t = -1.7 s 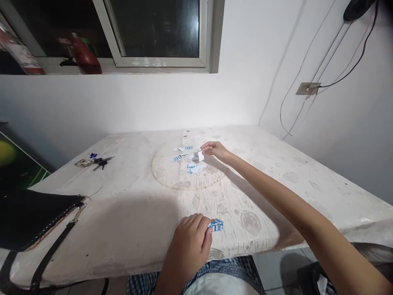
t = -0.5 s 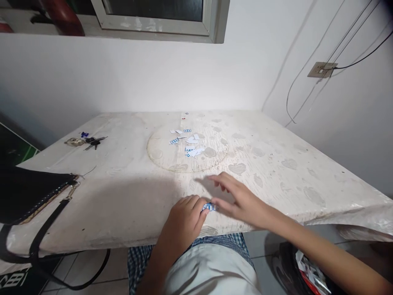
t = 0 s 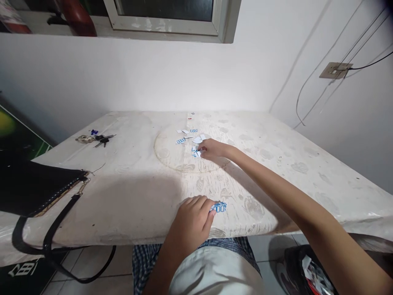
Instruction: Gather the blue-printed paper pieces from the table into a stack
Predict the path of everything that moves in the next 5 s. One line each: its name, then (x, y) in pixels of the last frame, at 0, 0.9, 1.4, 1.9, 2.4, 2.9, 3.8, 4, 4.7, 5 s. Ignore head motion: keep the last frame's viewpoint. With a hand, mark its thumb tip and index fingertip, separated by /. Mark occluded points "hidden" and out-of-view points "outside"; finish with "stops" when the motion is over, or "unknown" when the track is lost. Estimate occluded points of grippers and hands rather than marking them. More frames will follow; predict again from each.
blue-printed paper piece: (199, 152) (223, 209) hidden hidden hidden hidden hidden hidden hidden hidden
blue-printed paper piece: (208, 151) (208, 151) (208, 151) (208, 151) (206, 151) (225, 229) hidden hidden (227, 247) (226, 238)
left hand: (212, 211)/(216, 212) (216, 220)/(216, 210) (214, 211)/(217, 209) stops
right hand: (204, 155)/(199, 153) (236, 215)/(232, 223) (231, 214)/(218, 207) (225, 181)/(213, 176) (211, 156)/(210, 156) (236, 206)/(226, 204) (239, 253)/(233, 254) (247, 258)/(237, 258) (234, 215)/(219, 208) (254, 258)/(234, 248)

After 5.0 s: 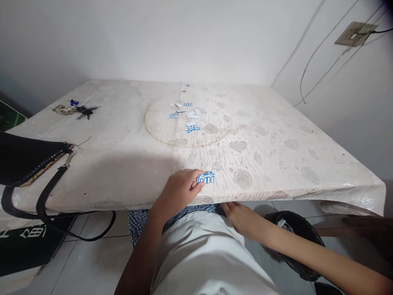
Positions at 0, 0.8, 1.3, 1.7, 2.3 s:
blue-printed paper piece: (210, 202) (211, 188) hidden hidden hidden
right hand: (235, 219)/(219, 212) (223, 188)/(221, 194) (210, 184)/(208, 186) (218, 195)/(208, 187) (234, 208)/(240, 212)

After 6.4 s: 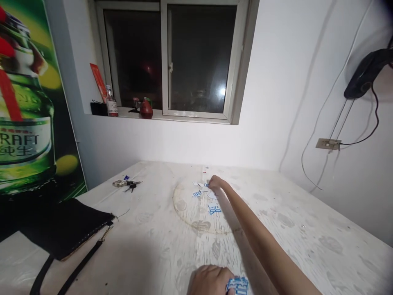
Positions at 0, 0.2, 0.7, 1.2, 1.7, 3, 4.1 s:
stack of blue-printed paper pieces: (238, 285) (239, 284) (238, 280) (240, 281) (242, 280) stops
blue-printed paper piece: (208, 184) (208, 182) (238, 217) (241, 277) hidden hidden hidden
left hand: (225, 292)/(232, 282) (228, 292)/(235, 285) (231, 287)/(239, 275) (239, 294)/(242, 282) (235, 284)/(240, 285) (237, 282)/(241, 290) (236, 283)/(240, 289)
right hand: (207, 184)/(208, 183) (205, 181)/(206, 180) (242, 215)/(238, 216) (254, 279)/(251, 287) (250, 284)/(242, 262) (251, 288)/(235, 269) (214, 206)/(216, 205)

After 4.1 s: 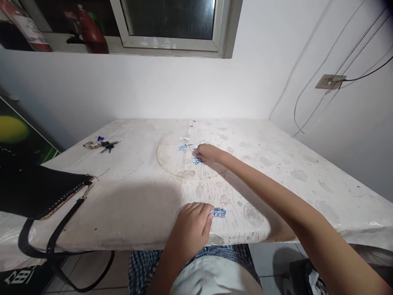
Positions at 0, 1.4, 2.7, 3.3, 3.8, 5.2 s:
blue-printed paper piece: (198, 158) (223, 216) hidden hidden hidden hidden
blue-printed paper piece: hidden (202, 158) (197, 159) (198, 160) (197, 159) (217, 211)
left hand: (210, 215)/(214, 218) (217, 225)/(217, 212) (211, 215)/(214, 218) (211, 215)/(214, 217) (212, 214)/(215, 217) (214, 218)/(214, 216)
right hand: (195, 158)/(198, 158) (229, 212)/(223, 216) (201, 162)/(197, 160) (203, 163)/(203, 163) (202, 163)/(199, 164) (223, 218)/(211, 204)

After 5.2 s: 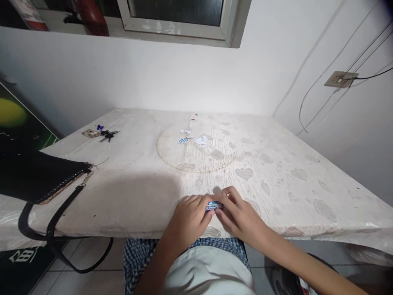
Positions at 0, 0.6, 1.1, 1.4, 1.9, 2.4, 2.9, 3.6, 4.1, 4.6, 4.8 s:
stack of blue-printed paper pieces: (213, 206) (216, 206) (215, 206) (215, 205) (215, 204) (204, 196) (225, 250) (211, 262) (204, 253) (209, 249) (209, 247)
blue-printed paper piece: (190, 138) (190, 138) (186, 134) (193, 137) (229, 180) (225, 197) (219, 223) (215, 234) (209, 228) (211, 226) (212, 225)
left hand: (212, 210)/(212, 209) (210, 207)/(210, 211) (208, 208)/(209, 210) (209, 207)/(210, 209) (210, 205)/(211, 208) (201, 197)/(203, 198) (212, 249)/(225, 248) (204, 265)/(213, 254) (198, 256)/(207, 246) (202, 251)/(211, 242) (202, 248)/(214, 241)
right hand: (221, 211)/(209, 197) (218, 157)/(212, 155) (185, 137)/(185, 134) (193, 137)/(194, 140) (224, 177)/(232, 188) (224, 191)/(235, 210) (220, 211)/(227, 232) (226, 204)/(214, 205) (234, 193)/(227, 220) (234, 193)/(222, 219) (232, 202)/(216, 218)

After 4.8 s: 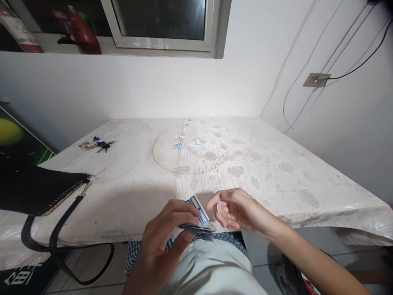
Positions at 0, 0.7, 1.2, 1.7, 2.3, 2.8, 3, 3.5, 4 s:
small white paper scrap: (218, 206) hidden hidden hidden (223, 199) hidden hidden hidden hidden
right hand: (220, 195)/(207, 210) (217, 211)/(207, 211) (219, 192)/(227, 219) (219, 207)/(209, 201) (220, 191)/(214, 200) (220, 195)/(217, 208) (222, 192)/(224, 213) (217, 205)/(212, 210) (220, 203)/(226, 212)

